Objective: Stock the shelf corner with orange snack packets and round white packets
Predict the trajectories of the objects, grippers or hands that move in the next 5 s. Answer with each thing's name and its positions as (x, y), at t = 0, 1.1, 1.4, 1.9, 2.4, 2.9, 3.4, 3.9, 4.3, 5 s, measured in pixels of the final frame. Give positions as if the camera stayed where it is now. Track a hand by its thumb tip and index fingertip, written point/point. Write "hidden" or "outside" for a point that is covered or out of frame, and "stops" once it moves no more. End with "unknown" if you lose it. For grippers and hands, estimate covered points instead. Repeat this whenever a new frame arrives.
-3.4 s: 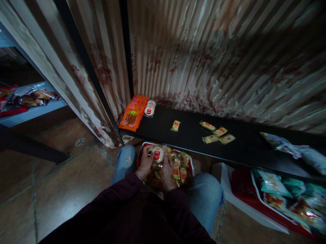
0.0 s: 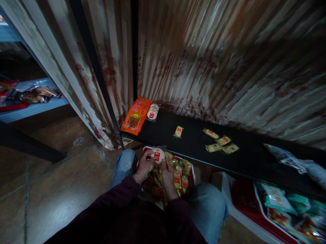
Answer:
round white snack packet: (158, 156) (157, 138) (156, 135) (155, 129) (154, 125) (154, 122) (153, 120) (153, 119) stops
left hand: (156, 159)/(154, 154) (152, 141)/(152, 137) (151, 138)/(152, 133) (149, 134)/(152, 127) (147, 129)/(151, 123) (149, 128)/(152, 121) stops
right hand: (163, 159)/(159, 157) (160, 142)/(159, 140) (159, 140)/(160, 136) (158, 134)/(160, 131) (156, 130)/(159, 126) (156, 127)/(158, 123) (156, 125)/(157, 120) (156, 123)/(157, 119) (156, 123)/(157, 120) (156, 123)/(157, 117)

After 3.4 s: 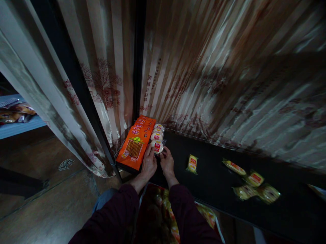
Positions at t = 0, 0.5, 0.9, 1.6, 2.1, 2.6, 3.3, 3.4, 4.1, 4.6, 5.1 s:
left hand: (154, 158)/(155, 146) (154, 157)/(156, 146) (154, 158)/(157, 146) (155, 155)/(157, 146) (154, 156)/(157, 146) (156, 163)/(161, 156) (151, 200)/(159, 188) (150, 207)/(159, 192) (144, 226)/(146, 209) (144, 224)/(147, 211) (146, 223)/(145, 206)
right hand: (161, 153)/(163, 147) (161, 151)/(162, 145) (161, 150)/(163, 146) (161, 150)/(162, 142) (162, 152)/(164, 143) (162, 164)/(159, 157) (161, 196)/(155, 190) (161, 200)/(155, 195) (162, 218)/(154, 208) (161, 219)/(155, 207) (162, 218)/(155, 204)

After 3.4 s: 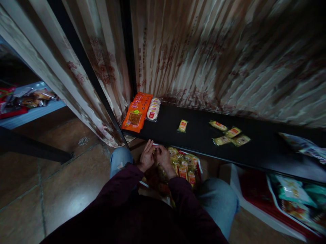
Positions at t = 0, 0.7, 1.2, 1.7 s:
left hand: (151, 154)/(156, 146) (148, 168)/(149, 159) (148, 166)/(149, 159) (149, 166)/(148, 157)
right hand: (158, 149)/(154, 148) (159, 160)/(154, 156) (159, 161)/(155, 156) (159, 160)/(154, 154)

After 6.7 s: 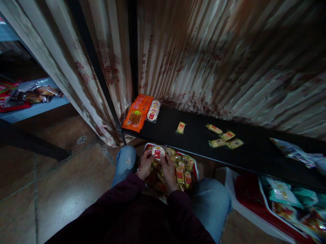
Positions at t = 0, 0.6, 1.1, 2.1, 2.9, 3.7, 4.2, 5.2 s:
round white snack packet: (158, 153) (156, 148) (154, 141) (154, 130) (153, 125) (153, 121) stops
left hand: (155, 156)/(153, 151) (151, 149)/(150, 145) (148, 144)/(148, 140) (148, 135)/(149, 129) (149, 131)/(151, 124) (150, 128)/(150, 121) stops

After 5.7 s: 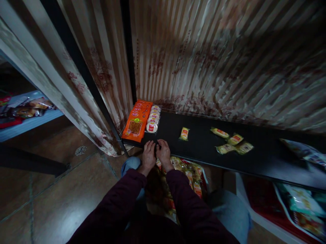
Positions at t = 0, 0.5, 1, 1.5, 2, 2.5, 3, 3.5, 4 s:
left hand: (153, 151)/(155, 143) (156, 178)/(159, 168) (154, 187)/(154, 177) (156, 183)/(153, 173) (156, 175)/(151, 167) (154, 165)/(152, 162) (159, 170)/(157, 164) (163, 175)/(162, 167) (159, 172)/(158, 166)
right hand: (159, 146)/(157, 141) (166, 169)/(162, 164) (161, 196)/(161, 183) (165, 192)/(165, 180) (170, 187)/(174, 176) (168, 169)/(172, 159) (171, 170)/(172, 163) (170, 183)/(168, 172) (171, 201)/(163, 189)

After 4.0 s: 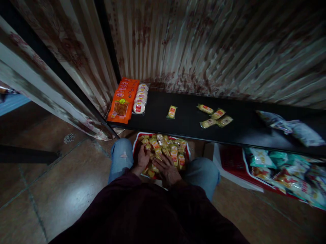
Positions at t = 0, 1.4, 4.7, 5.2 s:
left hand: (148, 149)/(147, 144) (148, 155)/(141, 146) unknown
right hand: (158, 171)/(151, 162) (149, 155)/(149, 151) (154, 153)/(152, 148) (151, 152)/(151, 144)

